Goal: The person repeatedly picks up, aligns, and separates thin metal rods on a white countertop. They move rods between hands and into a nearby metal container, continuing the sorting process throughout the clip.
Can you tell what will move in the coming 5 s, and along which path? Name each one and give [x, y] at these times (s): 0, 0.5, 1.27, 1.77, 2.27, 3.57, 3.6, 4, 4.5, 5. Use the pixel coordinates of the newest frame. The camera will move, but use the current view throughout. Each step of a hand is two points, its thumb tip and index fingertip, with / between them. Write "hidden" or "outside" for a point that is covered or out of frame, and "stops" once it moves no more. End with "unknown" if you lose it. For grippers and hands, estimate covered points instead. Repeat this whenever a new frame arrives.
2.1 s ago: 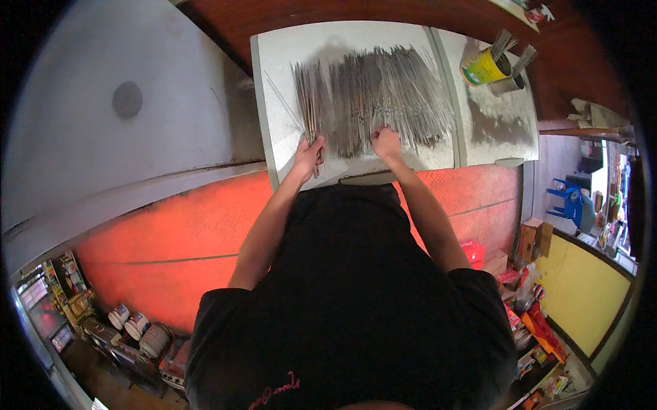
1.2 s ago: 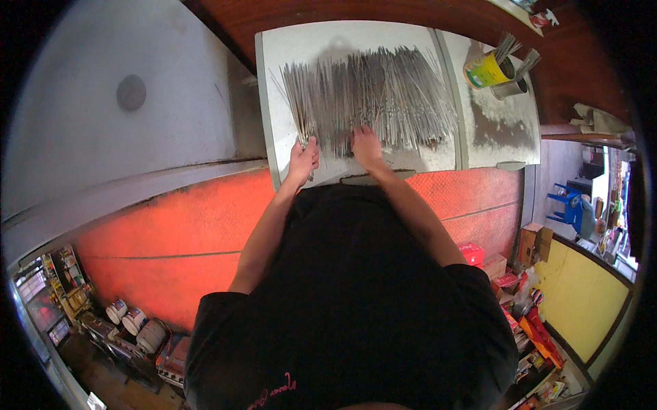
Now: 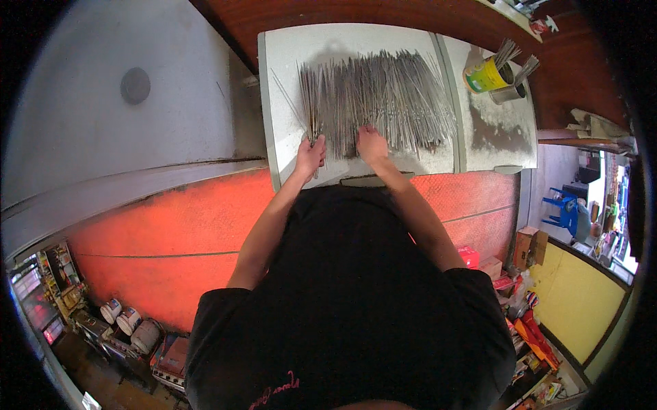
bundle of metal skewers: [310, 113] [311, 111] [315, 99] [311, 106] [316, 109] [314, 120] [314, 120] [302, 114] stops
left hand: [325, 136]/[320, 144] [324, 135]/[321, 144] [326, 126]/[323, 136] [325, 137]/[322, 144] [329, 134]/[325, 143] [325, 155]/[320, 171] [325, 154]/[320, 170] [318, 147]/[313, 166] unknown
right hand: [359, 137]/[363, 131] [353, 137]/[362, 136] [344, 141]/[345, 139] [356, 137]/[357, 134] [350, 132]/[357, 132] [377, 127]/[378, 129] [378, 127]/[380, 129] [386, 118]/[387, 117] stops

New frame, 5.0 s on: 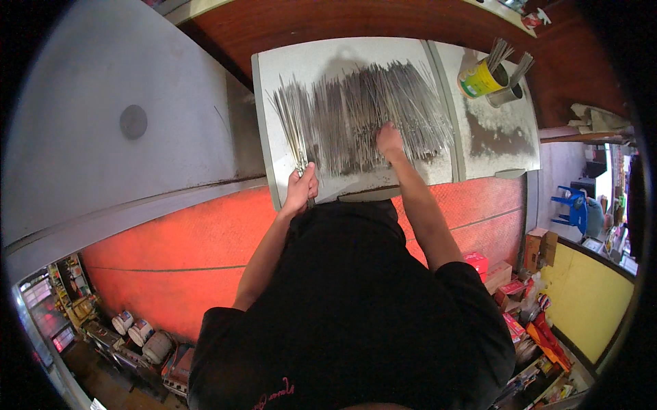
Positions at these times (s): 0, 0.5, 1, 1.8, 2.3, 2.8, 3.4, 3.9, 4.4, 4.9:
bundle of metal skewers: [295, 133] [293, 134] [292, 133] [291, 133] [291, 132] [291, 133] [299, 142] [300, 137] [312, 119] [311, 124]
left hand: [311, 164]/[307, 182] [310, 161]/[307, 179] [309, 161]/[305, 179] [307, 161]/[305, 178] [306, 161]/[305, 180] [307, 160]/[304, 179] [314, 172]/[313, 188] [318, 165]/[318, 179] [329, 147]/[328, 155] [325, 152]/[324, 165]
right hand: [379, 130]/[386, 128] [387, 131]/[393, 131] [346, 148]/[347, 145] [378, 130]/[383, 130] [339, 141]/[344, 141] [367, 136]/[373, 138] [370, 143]/[376, 142] [374, 137]/[379, 138] [328, 175]/[331, 172] [367, 164]/[376, 159]

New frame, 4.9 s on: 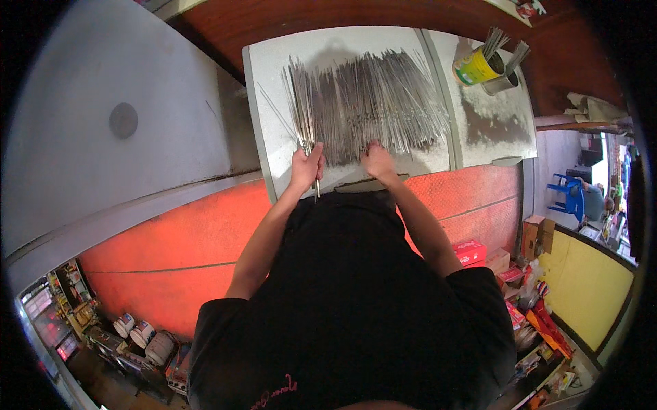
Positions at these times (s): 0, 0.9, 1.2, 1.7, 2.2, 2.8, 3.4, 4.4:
bundle of metal skewers: [304, 115] [317, 111] [306, 111] [305, 122] [306, 120] [303, 113] [292, 126] [298, 121]
left hand: [320, 143]/[318, 156] [333, 139]/[330, 150] [322, 139]/[320, 151] [323, 152]/[316, 163] [324, 150]/[319, 158] [322, 140]/[319, 149] [316, 153]/[310, 166] [319, 147]/[312, 159]
right hand: [362, 154]/[372, 148] [326, 173]/[332, 169] [349, 141]/[352, 138] [352, 135]/[358, 136] [358, 138]/[359, 138] [318, 170]/[323, 168] [356, 141]/[356, 139] [351, 138]/[357, 137]

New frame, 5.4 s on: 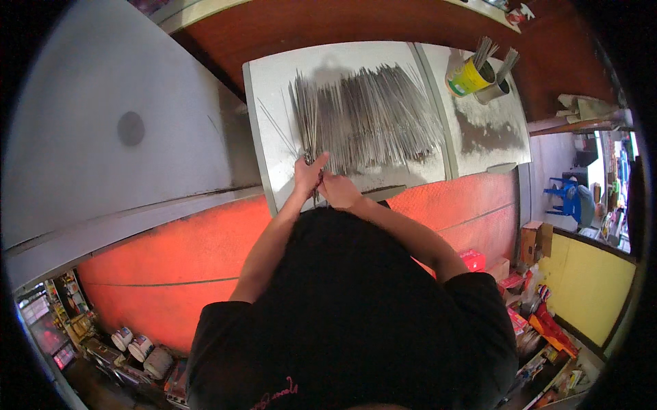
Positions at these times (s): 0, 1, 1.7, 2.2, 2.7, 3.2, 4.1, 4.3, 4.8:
right hand: [321, 185]/[328, 179] [363, 156]/[366, 156] [370, 157]/[369, 154] [364, 154]/[362, 153] [358, 156]/[359, 155] [323, 180]/[325, 174] [357, 164]/[361, 165] [352, 168]/[354, 167] [351, 158]/[358, 158]

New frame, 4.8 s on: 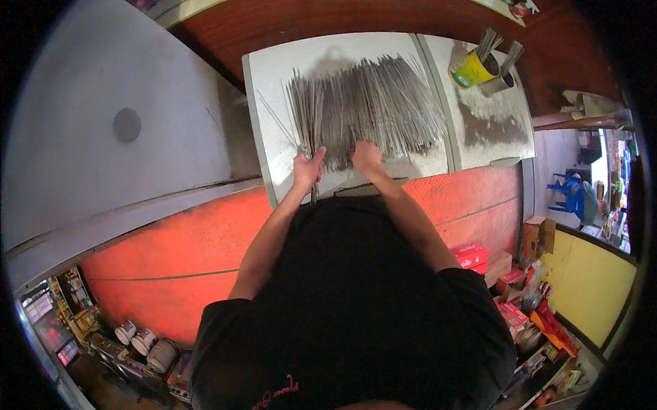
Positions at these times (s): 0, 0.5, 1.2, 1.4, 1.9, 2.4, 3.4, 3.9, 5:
bundle of metal skewers: [308, 123] [317, 122] [285, 125] [288, 131] [288, 136] [311, 126] [308, 124] [324, 126] [292, 130]
left hand: [323, 147]/[318, 161] [334, 147]/[326, 165] [304, 146]/[306, 154] [307, 156]/[308, 163] [309, 164]/[304, 178] [327, 152]/[323, 164] [326, 147]/[320, 160] [339, 152]/[336, 161] [308, 152]/[306, 163]
right hand: [352, 149]/[360, 149] [343, 157]/[343, 163] [340, 164]/[344, 166] [357, 162]/[363, 165] [358, 162]/[363, 162] [324, 189]/[327, 184] [366, 152]/[365, 154] [345, 163]/[344, 166] [357, 152]/[364, 153]

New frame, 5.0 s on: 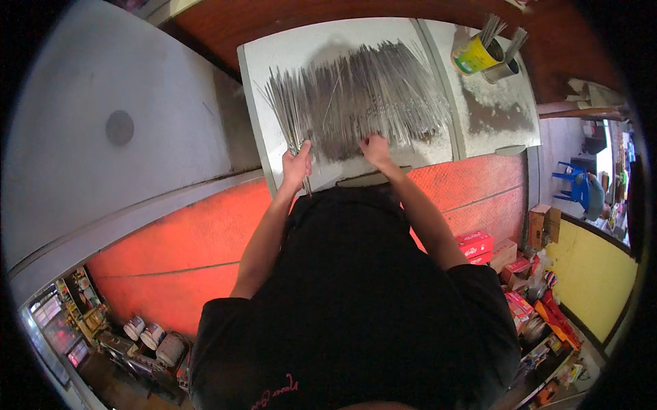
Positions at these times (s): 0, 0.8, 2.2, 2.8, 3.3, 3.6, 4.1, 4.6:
bundle of metal skewers: [291, 121] [273, 131] [277, 129] [280, 125] [374, 144] [425, 205] [439, 320] [441, 312]
left hand: [308, 143]/[306, 154] [294, 153]/[293, 166] [300, 151]/[298, 165] [302, 151]/[299, 164] [372, 177]/[362, 183] [406, 230]/[399, 230] [422, 322]/[415, 319] [425, 315]/[419, 314]
right hand: [359, 141]/[366, 141] [324, 119]/[335, 119] [343, 127]/[343, 131] [350, 119]/[350, 125] [490, 250]/[482, 246] [460, 363]/[458, 359] outside [323, 366]/[320, 364]

